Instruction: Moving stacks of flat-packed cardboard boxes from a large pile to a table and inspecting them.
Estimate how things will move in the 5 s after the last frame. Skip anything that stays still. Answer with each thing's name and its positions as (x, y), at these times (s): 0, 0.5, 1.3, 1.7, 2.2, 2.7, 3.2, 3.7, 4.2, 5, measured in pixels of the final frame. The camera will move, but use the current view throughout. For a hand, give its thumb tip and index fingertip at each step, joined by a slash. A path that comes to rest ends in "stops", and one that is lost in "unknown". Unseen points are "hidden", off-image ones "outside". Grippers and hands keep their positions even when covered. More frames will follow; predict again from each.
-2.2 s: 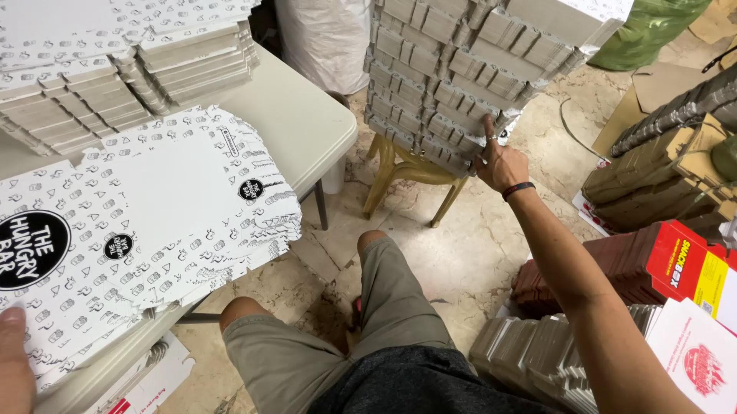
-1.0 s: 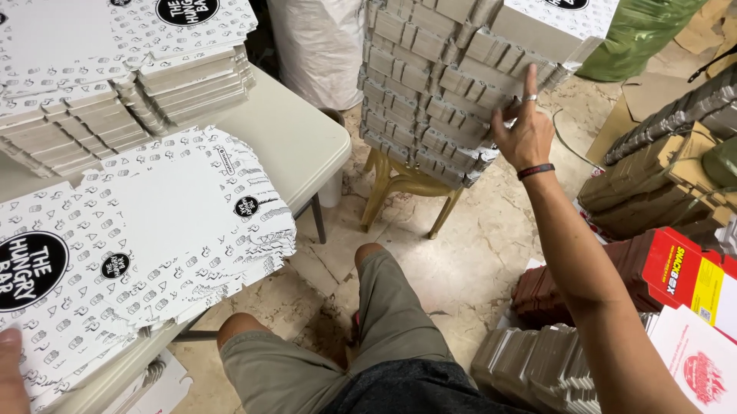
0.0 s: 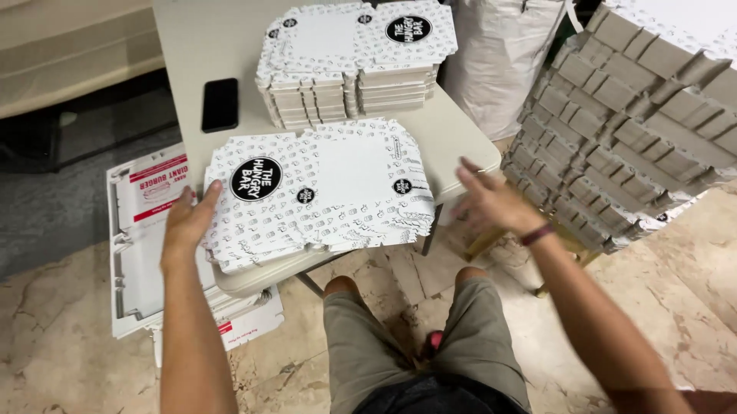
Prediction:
bundle of flat white Hungry Bar boxes: (313, 192) (311, 192) (308, 256) (286, 157) (301, 177) (299, 173) (292, 170) (293, 168) (301, 175) (369, 186)
left hand: (223, 184)/(189, 195) (230, 194)/(199, 199) (198, 289)/(198, 276) (206, 219)/(181, 185) (222, 223)/(189, 197) (218, 225)/(186, 196) (219, 224)/(157, 194) (225, 219)/(168, 190) (225, 232)/(178, 211) (276, 219)/(258, 197)
right hand: (451, 165)/(460, 164) (406, 179)/(424, 183) (401, 221)/(395, 210) (394, 141)/(389, 102) (404, 159)/(407, 153) (409, 148)/(440, 152) (407, 122)/(433, 147) (423, 121)/(421, 114) (404, 136)/(423, 102) (509, 156)/(508, 140)

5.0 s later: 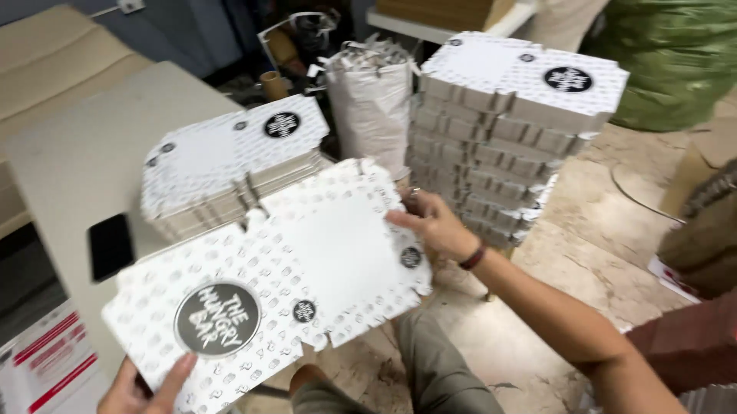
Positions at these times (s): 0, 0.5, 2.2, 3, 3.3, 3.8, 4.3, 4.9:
bundle of flat white Hungry Bar boxes: (282, 282) outside (457, 130) stops
left hand: (193, 357)/(168, 340) (420, 5)/(405, 3) unknown
right hand: (388, 216)/(383, 202) (651, 28)/(643, 38) (635, 148)/(603, 157) (503, 279)/(520, 258) (508, 274)/(527, 248) (494, 257)/(513, 242) (480, 263)/(503, 248) (498, 256)/(527, 240)

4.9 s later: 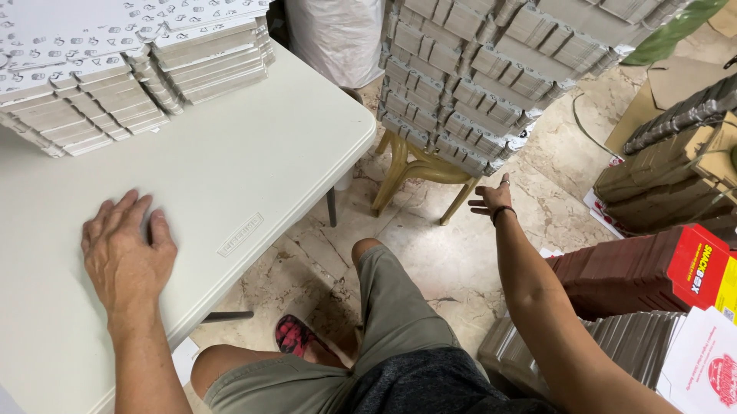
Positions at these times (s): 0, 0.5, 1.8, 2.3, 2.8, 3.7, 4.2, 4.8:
left hand: (154, 216)/(147, 200) (155, 216)/(149, 200) (155, 219)/(149, 202) (157, 219)/(150, 202) (157, 220)/(149, 203) (162, 216)/(154, 200) (136, 201)/(112, 178) (0, 58)/outside
right hand: (476, 191)/(507, 174) (478, 180)/(508, 161) (508, 148)/(539, 137) (511, 132)/(542, 111) (535, 117)/(583, 96) (598, 73)/(645, 42) (451, 78)/(445, 68) outside

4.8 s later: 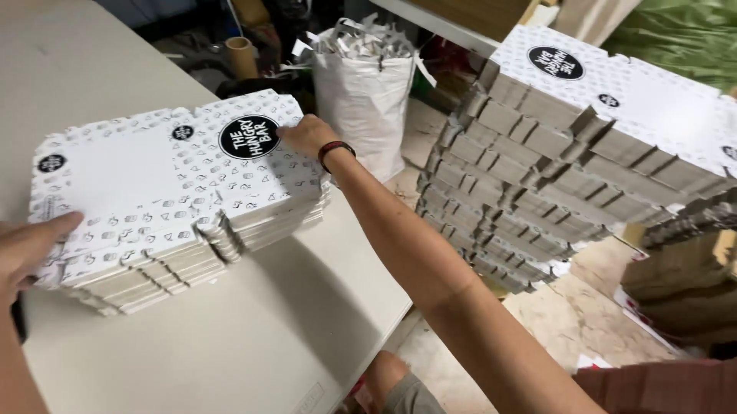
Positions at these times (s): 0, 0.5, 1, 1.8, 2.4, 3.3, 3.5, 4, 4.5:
bundle of flat white Hungry Bar boxes: (179, 178) (192, 172) (204, 161) (300, 338) (250, 361) (268, 381) (265, 380) (267, 383) (258, 386)
left hand: (78, 214)/(62, 233) (122, 219)/(87, 231) (115, 217)/(67, 226) (161, 386)/(82, 355) outside outside outside outside outside
right hand: (278, 130)/(299, 138) (277, 128)/(299, 123) (289, 101)/(308, 110) (401, 305)/(394, 284) (378, 299)/(368, 236) (393, 278)/(386, 225) (388, 281)/(382, 224) (365, 300)/(408, 263) (363, 296)/(372, 247)

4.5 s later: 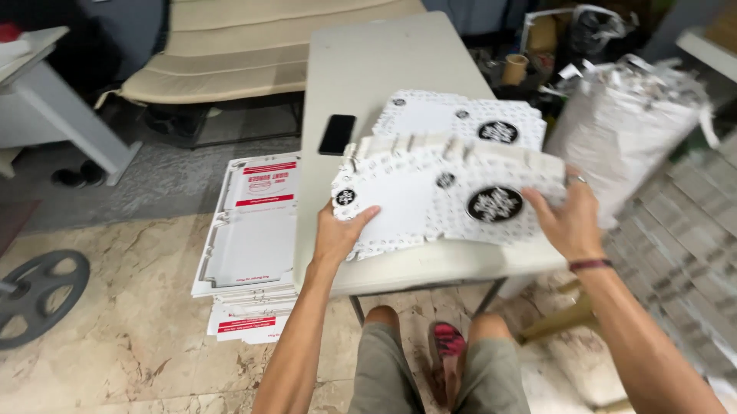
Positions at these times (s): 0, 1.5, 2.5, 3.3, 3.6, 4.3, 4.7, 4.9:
bundle of flat white Hungry Bar boxes: (447, 193) (425, 392) (431, 413) outside (456, 408) stops
left hand: (375, 212)/(361, 199) (351, 343)/(337, 318) (379, 342)/(379, 372) (370, 354)/(376, 382) (373, 355)/(376, 383) (376, 355)/(379, 380) stops
right hand: (525, 193)/(549, 176) (426, 348)/(461, 362) (494, 357)/(479, 343) outside/(482, 411) (503, 398)/(485, 369) (495, 399)/(483, 367) outside/(480, 382) (493, 413)/(480, 380)

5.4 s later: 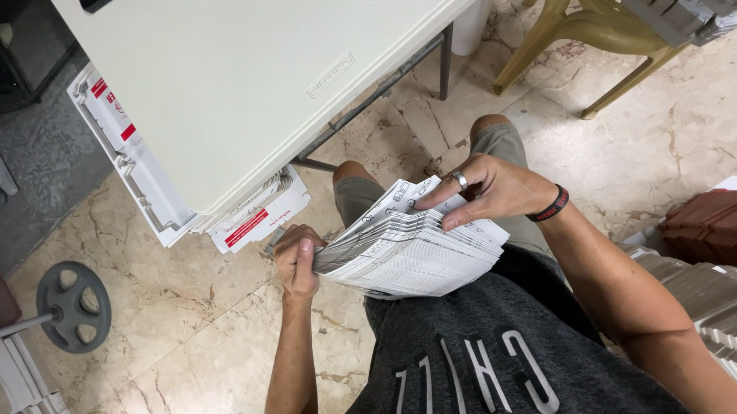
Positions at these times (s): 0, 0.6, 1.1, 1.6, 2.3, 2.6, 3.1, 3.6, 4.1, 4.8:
bundle of flat white Hungry Bar boxes: (411, 244) (409, 243) (409, 244) (407, 241) (402, 234) (400, 231) (405, 231) (390, 229) (396, 228) (389, 230)
left hand: (305, 242)/(328, 255) (306, 240)/(327, 254) (305, 241)/(326, 254) (306, 233)/(325, 248) (309, 217)/(328, 235) (311, 211)/(327, 229) (309, 214)/(327, 231) (312, 203)/(329, 219) (307, 212)/(325, 226) (311, 212)/(326, 227)
right hand: (444, 229)/(419, 206) (439, 222)/(413, 214) (442, 233)/(416, 209) (439, 220)/(415, 197) (433, 192)/(409, 177) (436, 216)/(415, 183) (432, 208)/(412, 179) (433, 192)/(410, 173) (423, 209)/(404, 176) (425, 201)/(405, 190)

